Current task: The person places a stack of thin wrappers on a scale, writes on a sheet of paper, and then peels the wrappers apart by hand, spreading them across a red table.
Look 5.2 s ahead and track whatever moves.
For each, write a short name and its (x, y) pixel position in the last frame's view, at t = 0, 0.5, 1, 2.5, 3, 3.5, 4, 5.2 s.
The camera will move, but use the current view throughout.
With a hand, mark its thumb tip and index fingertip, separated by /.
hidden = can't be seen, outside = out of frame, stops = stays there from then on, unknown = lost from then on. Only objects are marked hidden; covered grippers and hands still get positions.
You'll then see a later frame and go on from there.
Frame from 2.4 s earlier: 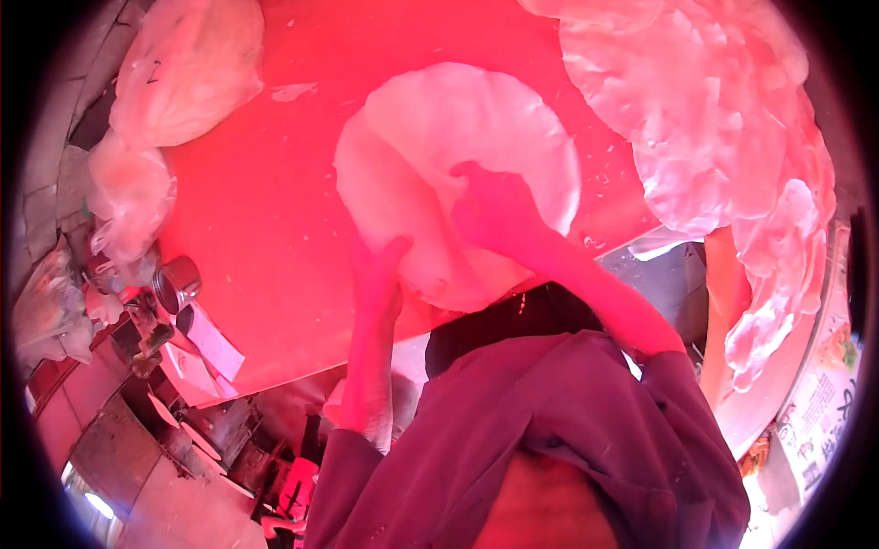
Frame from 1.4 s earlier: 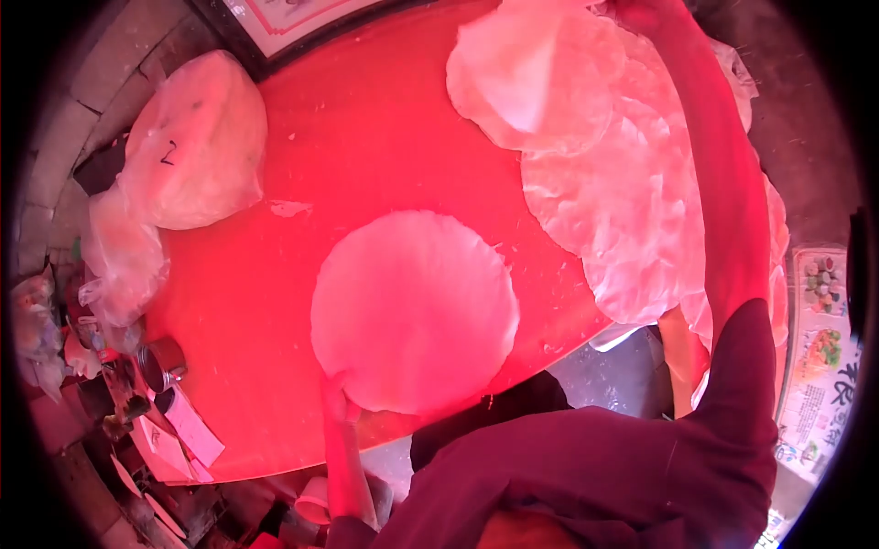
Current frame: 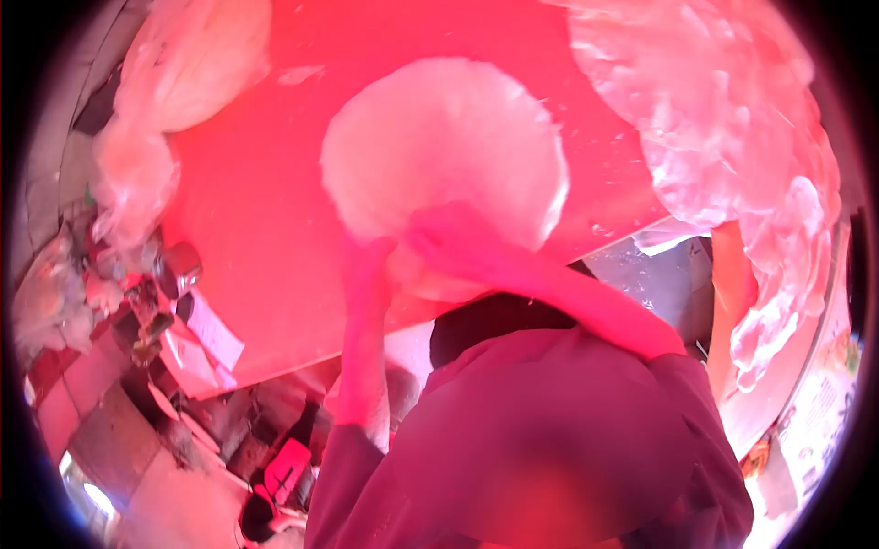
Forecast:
thin round wrapper: (444, 172) (596, 110) (656, 143) (662, 176) stops
thin round wrapper: hidden (421, 191) (421, 191) (614, 59) (623, 30) stops
left hand: (381, 238)/(372, 223) (341, 263)/(334, 234) (337, 260)/(338, 229) (322, 277)/(313, 259) (316, 285)/(287, 281) (345, 299)/(318, 292) unknown
right hand: (421, 227)/(428, 219) (727, 145)/(718, 138) (651, 172)/(653, 146) (696, 58)/(718, 48) outside outside unknown

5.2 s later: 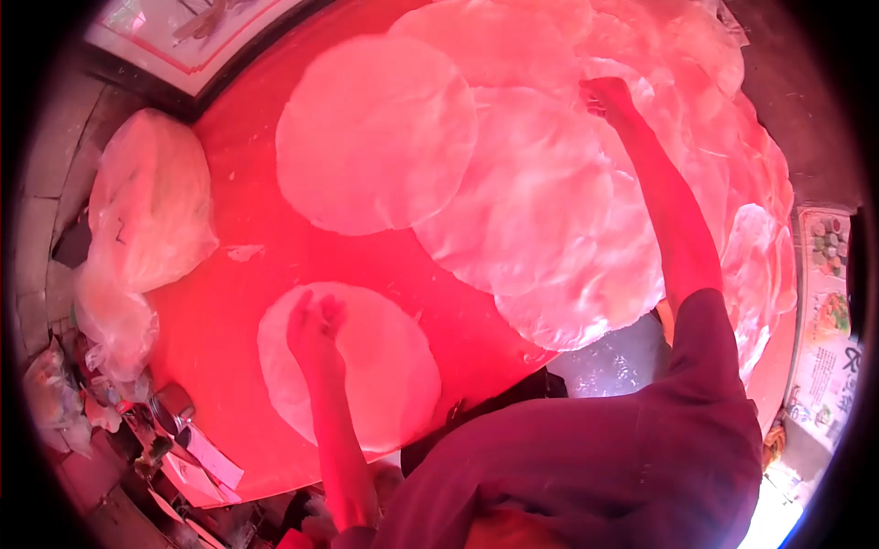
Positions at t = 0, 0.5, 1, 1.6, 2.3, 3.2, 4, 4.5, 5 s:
thin round wrapper: (483, 44) (497, 34) (466, 135) (421, 293) (424, 292) (434, 271) (512, 24) (430, 78) (430, 78)
thin round wrapper: hidden hidden hidden hidden hidden hidden (404, 291) (396, 269) (296, 36)
left hand: (312, 303)/(309, 289) (362, 328)/(358, 313) unknown
right hand: (576, 76)/(581, 80) (558, 4)/(578, 10) unknown

